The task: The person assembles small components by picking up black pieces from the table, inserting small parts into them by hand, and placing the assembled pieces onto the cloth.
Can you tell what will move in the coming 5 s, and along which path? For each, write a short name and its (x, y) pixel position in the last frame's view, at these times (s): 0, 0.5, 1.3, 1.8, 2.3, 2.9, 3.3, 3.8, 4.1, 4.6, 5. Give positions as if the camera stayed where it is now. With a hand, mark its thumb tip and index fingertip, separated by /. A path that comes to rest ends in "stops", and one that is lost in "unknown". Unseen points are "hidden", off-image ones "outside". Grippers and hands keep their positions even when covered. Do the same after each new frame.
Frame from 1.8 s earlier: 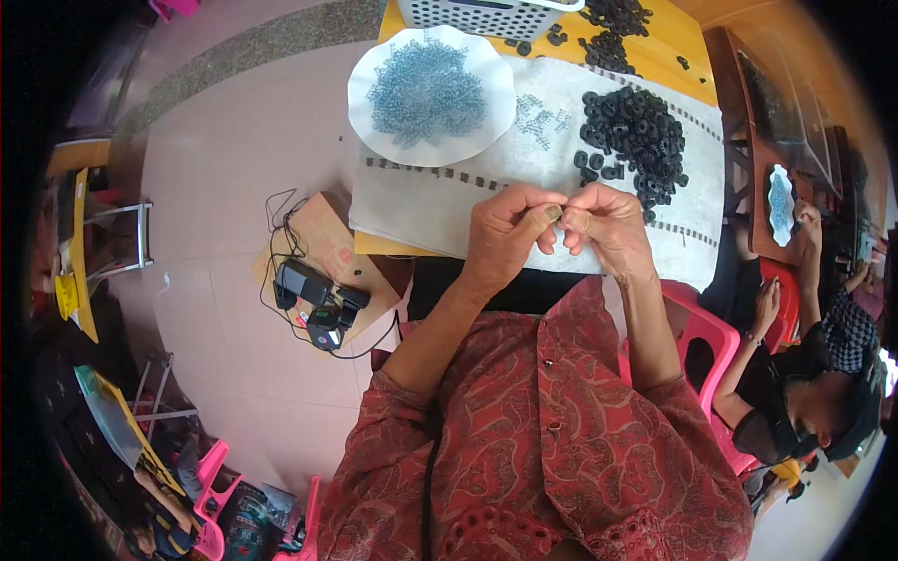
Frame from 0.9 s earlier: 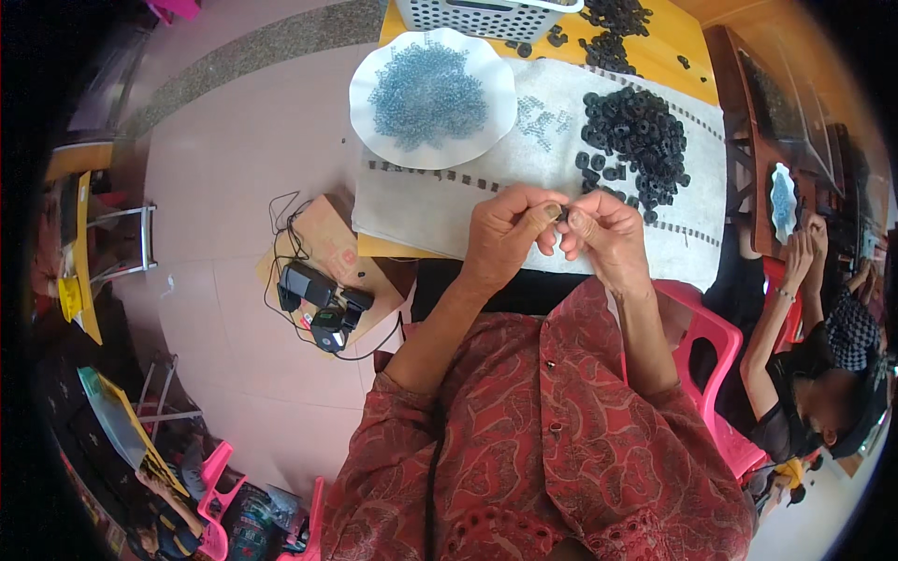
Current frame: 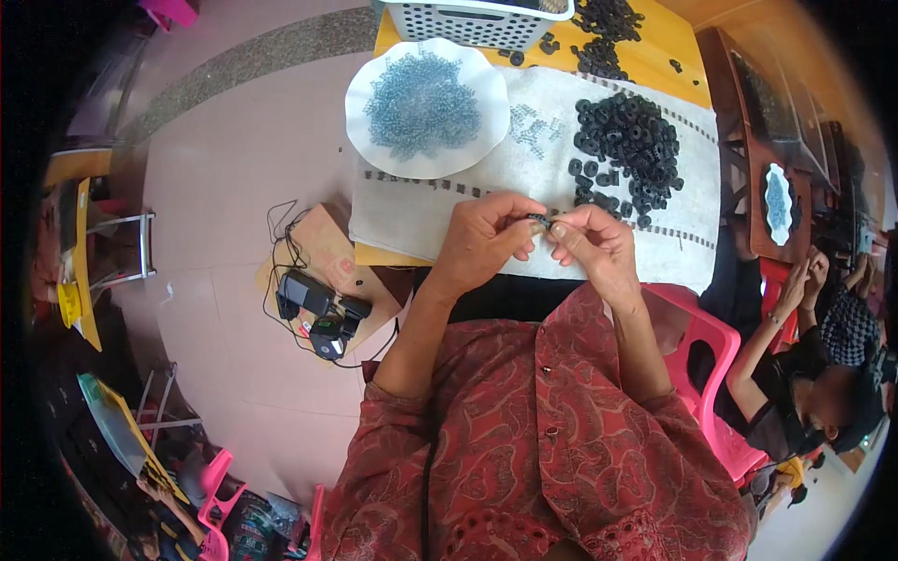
black oval plastic shell: (537, 219) (513, 216) hidden hidden hidden hidden hidden hidden hidden hidden hidden
black oval plastic shell: hidden hidden (546, 198) (523, 188) (526, 187) (530, 192) (536, 196) (539, 198) (535, 196) (541, 209) (550, 220)
small metal spring: hidden hidden hidden hidden (541, 164) (553, 189) (548, 195) (547, 203) hidden hidden hidden
left hand: (533, 225)/(541, 215) (511, 221)/(505, 211) (536, 206)/(543, 186) (516, 195)/(523, 174) (521, 197)/(528, 171) (522, 199)/(533, 178) (529, 201)/(540, 183) (530, 204)/(541, 187) (526, 200)/(535, 182) (533, 209)/(545, 195) (542, 221)/(553, 208)
right hand: (562, 226)/(558, 225) (582, 176)/(590, 166) (551, 216)/(558, 195) (547, 168)/(552, 165) (549, 167)/(558, 165) (561, 198)/(566, 195) (558, 204)/(565, 200) (560, 211)/(559, 203) (560, 212)/(553, 199) (564, 227)/(558, 211) (601, 215)/(600, 206)

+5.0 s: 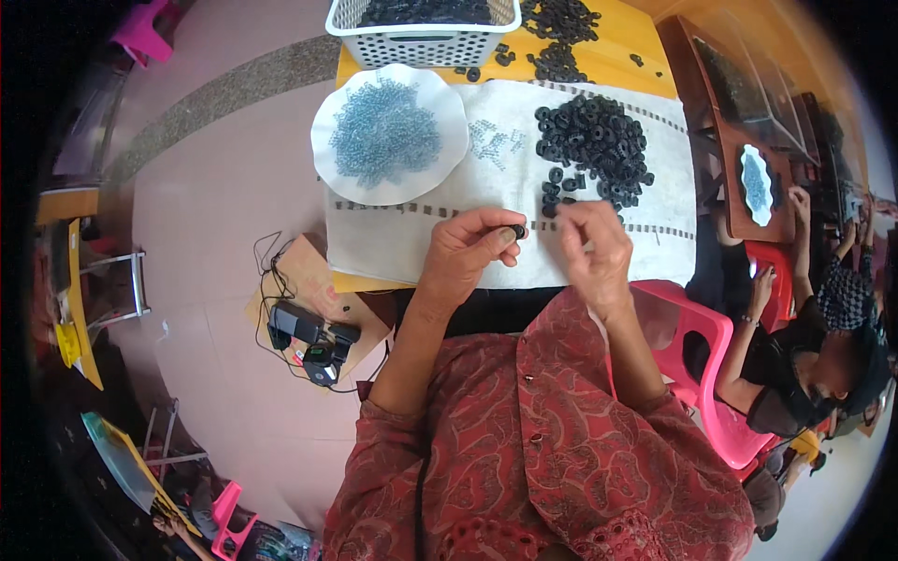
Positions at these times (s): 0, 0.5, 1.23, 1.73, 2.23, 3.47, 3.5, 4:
black oval plastic shell: (518, 231) (514, 228) (514, 225) (527, 226) (528, 224) (536, 229) stops
small black plastic insert: hidden hidden (565, 199) (550, 225) (544, 231) stops
right hand: (569, 221)/(566, 212) (571, 167)/(576, 163) (571, 204)/(572, 199) (554, 233)/(556, 217) (552, 239)/(547, 223) (551, 236)/(550, 228) stops

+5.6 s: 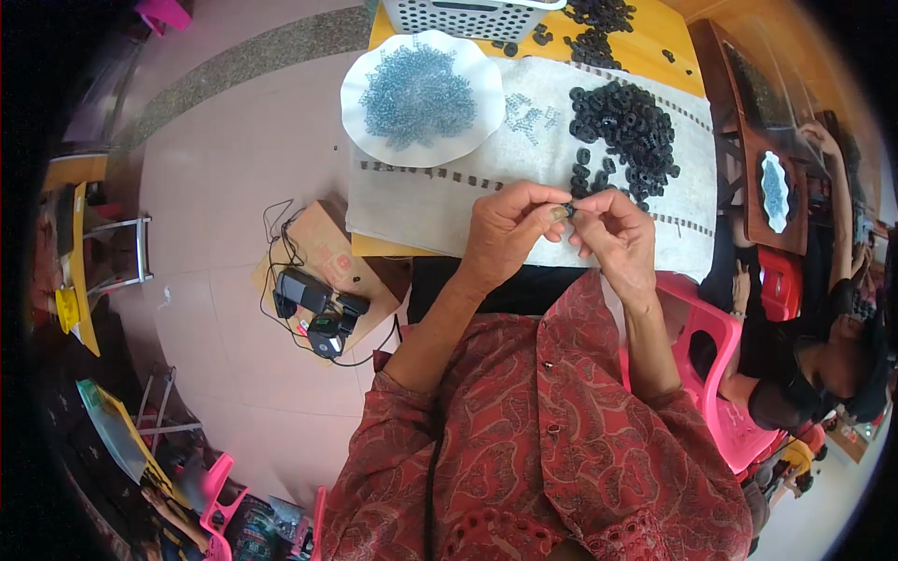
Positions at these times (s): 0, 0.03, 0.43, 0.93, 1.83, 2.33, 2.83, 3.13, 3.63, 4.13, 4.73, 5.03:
black oval plastic shell: (567, 209) (567, 209) (564, 208) (571, 218) (560, 202) (567, 200) (571, 212) (572, 215) (583, 219) (590, 221) (604, 232) (606, 228)
small black plastic insert: (572, 210) (573, 210) hidden hidden hidden hidden hidden hidden (595, 220) (608, 227) (620, 238) (622, 237)
left hand: (553, 207)/(563, 200) (553, 207)/(562, 200) (550, 208)/(561, 200) (558, 215)/(567, 210) (548, 202)/(557, 190) (553, 196)/(566, 191) (559, 192)/(574, 204) (561, 195)/(575, 201) (578, 203)/(590, 209) (578, 206)/(593, 209) (591, 229)/(611, 215) (592, 225)/(611, 215)
right hand: (580, 215)/(575, 211) (579, 215)/(575, 212) (576, 218)/(572, 214) (581, 222)/(580, 217) (575, 205)/(568, 201) (586, 214)/(577, 202) (592, 211)/(584, 203) (594, 221)/(585, 209) (609, 218)/(599, 215) (623, 224)/(610, 215) (635, 241)/(624, 226) (632, 246)/(624, 228)

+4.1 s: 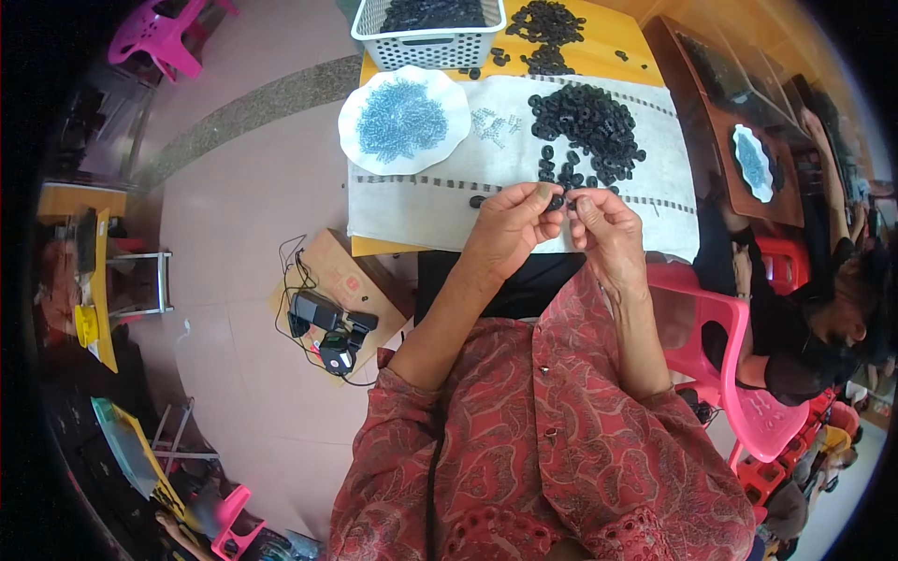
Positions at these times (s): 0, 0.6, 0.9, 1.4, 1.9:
left hand: (542, 189)/(557, 192) (556, 207)/(573, 193) (556, 203)/(574, 194) (541, 198)/(556, 189) (530, 191)/(546, 180)
right hand: (585, 199)/(573, 193) (599, 211)/(587, 200) (596, 216)/(587, 202) (584, 207)/(577, 195) (568, 201)/(563, 190)

